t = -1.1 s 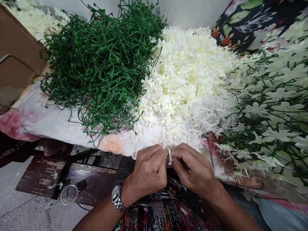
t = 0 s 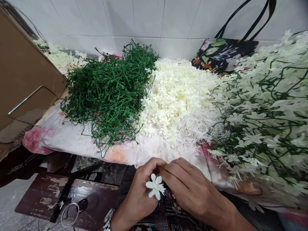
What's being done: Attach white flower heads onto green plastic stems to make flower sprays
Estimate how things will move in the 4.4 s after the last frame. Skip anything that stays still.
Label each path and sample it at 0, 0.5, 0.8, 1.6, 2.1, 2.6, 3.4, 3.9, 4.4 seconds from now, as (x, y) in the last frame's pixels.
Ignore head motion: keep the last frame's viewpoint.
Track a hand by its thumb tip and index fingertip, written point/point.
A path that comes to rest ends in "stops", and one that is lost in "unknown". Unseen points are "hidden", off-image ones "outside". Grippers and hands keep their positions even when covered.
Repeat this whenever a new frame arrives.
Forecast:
green stem with white flower: (155, 184) (138, 161) (151, 150) (148, 139) (150, 145) (152, 161) (154, 165) (150, 165) (153, 170)
white flower head: hidden hidden hidden (173, 143) (160, 151) (164, 156) (166, 163) (166, 159) (170, 160)
left hand: (159, 181)/(167, 177) (149, 155)/(150, 158) (150, 150)/(155, 145) (160, 137)/(158, 137) (165, 153)/(154, 148) (164, 158)/(166, 160) (172, 163)/(167, 168) (164, 161)/(166, 165) (162, 162)/(167, 173)
right hand: (169, 182)/(160, 180) (163, 148)/(157, 153) (178, 144)/(174, 145) (182, 146)/(176, 146) (172, 153)/(167, 155) (171, 156)/(166, 162) (170, 159)/(166, 161) (171, 160)/(164, 160) (175, 160)/(175, 166)

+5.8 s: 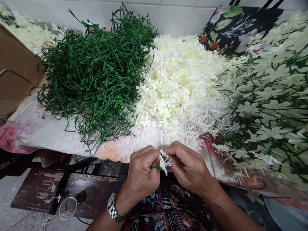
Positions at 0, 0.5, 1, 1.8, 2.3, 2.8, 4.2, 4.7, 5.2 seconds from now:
green stem with white flower: (160, 166) (153, 163) (158, 167) (159, 163) (153, 160) (154, 168) hidden hidden hidden
left hand: (150, 164)/(157, 171) (153, 162)/(153, 174) (152, 163)/(159, 171) (149, 162)/(158, 168) (153, 162)/(154, 170) (159, 169)/(155, 179) (166, 169)/(178, 147) (163, 132)/(169, 135) (160, 134)/(167, 137)
right hand: (172, 155)/(166, 159) (172, 164)/(170, 153) (174, 158)/(166, 161) (168, 153)/(162, 155) (168, 155)/(163, 154) (172, 160)/(164, 163) unknown

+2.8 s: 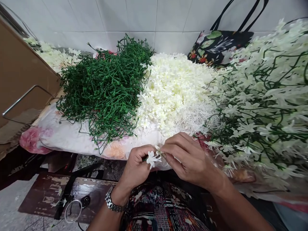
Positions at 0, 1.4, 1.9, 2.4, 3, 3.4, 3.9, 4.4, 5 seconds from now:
white flower head: hidden hidden hidden hidden (152, 142) (153, 145) (163, 154) (162, 152) (156, 149)
left hand: (156, 161)/(154, 168) (163, 160)/(170, 140) (160, 131)/(166, 134) (157, 133)/(163, 135) (153, 141)/(150, 142) (155, 144)/(152, 144) (159, 152)/(164, 155) (157, 152)/(163, 155) (158, 147)/(156, 149)

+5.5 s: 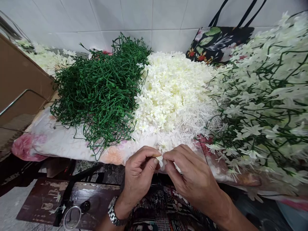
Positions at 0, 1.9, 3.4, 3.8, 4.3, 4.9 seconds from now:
white flower head: (160, 160) (171, 154) (170, 172) (168, 173) (166, 165) (163, 161)
green plastic stem: hidden (129, 152) (159, 168) (162, 171) hidden hidden
left hand: (156, 158)/(161, 158) (117, 155)/(123, 152) (156, 167)/(167, 166) (159, 171)/(168, 175) (159, 166)/(163, 181) (157, 163)/(159, 179)
right hand: (168, 158)/(163, 166) (174, 159)/(172, 158) (177, 171)/(175, 177) (174, 170)/(171, 177) (169, 165)/(171, 171) (165, 161)/(164, 168)

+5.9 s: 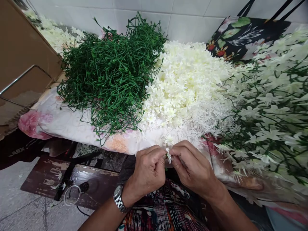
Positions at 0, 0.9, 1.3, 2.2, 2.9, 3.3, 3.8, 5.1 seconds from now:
white flower head: (168, 155) (162, 150) (151, 163) (147, 153) (154, 160) (156, 161) (147, 160) (151, 169)
green plastic stem: (166, 156) (165, 164) (160, 162) (150, 145) (155, 151) (155, 151) (146, 150) (156, 159)
white flower head: (168, 141) (168, 141) (168, 141) (172, 141) (172, 152) (169, 151) (162, 153) (171, 158)
left hand: (161, 155)/(165, 167) (160, 155)/(159, 161) (167, 161)/(168, 165) (160, 147)/(162, 143) (166, 151)/(167, 150) (167, 151)/(168, 158) (155, 147)/(159, 154) (172, 160)/(170, 164)
right hand: (174, 154)/(169, 158) (172, 167)/(165, 171) (171, 164)/(164, 166) (181, 141)/(176, 143) (176, 151)/(174, 154) (175, 151)/(172, 153) (182, 140)/(175, 138) (179, 153)/(176, 164)

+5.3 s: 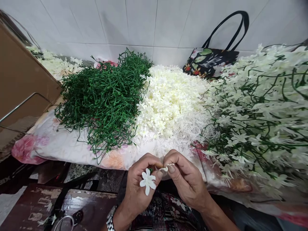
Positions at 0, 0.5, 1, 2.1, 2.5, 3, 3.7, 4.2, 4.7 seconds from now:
white flower head: (148, 182) (150, 188) (149, 185) (149, 186) (146, 185) (148, 183) (146, 186) (140, 185) (126, 166)
white flower head: (165, 169) (166, 169) (165, 171) (166, 173) (162, 170) (162, 168) (160, 170) (158, 172) (141, 160)
left hand: (162, 170)/(163, 172) (163, 173)/(165, 173) (159, 171)/(163, 177) (160, 173)/(164, 178) (157, 170)/(161, 177) (162, 172)/(162, 177) (160, 171)/(162, 177) (160, 173)/(161, 178) (142, 157)/(141, 160)
right hand: (170, 165)/(167, 172) (171, 165)/(166, 167) (171, 171)/(167, 170) (170, 173)/(172, 185) (168, 170)/(165, 174) (164, 170)/(166, 176) (163, 173)/(159, 176) (163, 173)/(157, 176) (175, 141)/(172, 139)

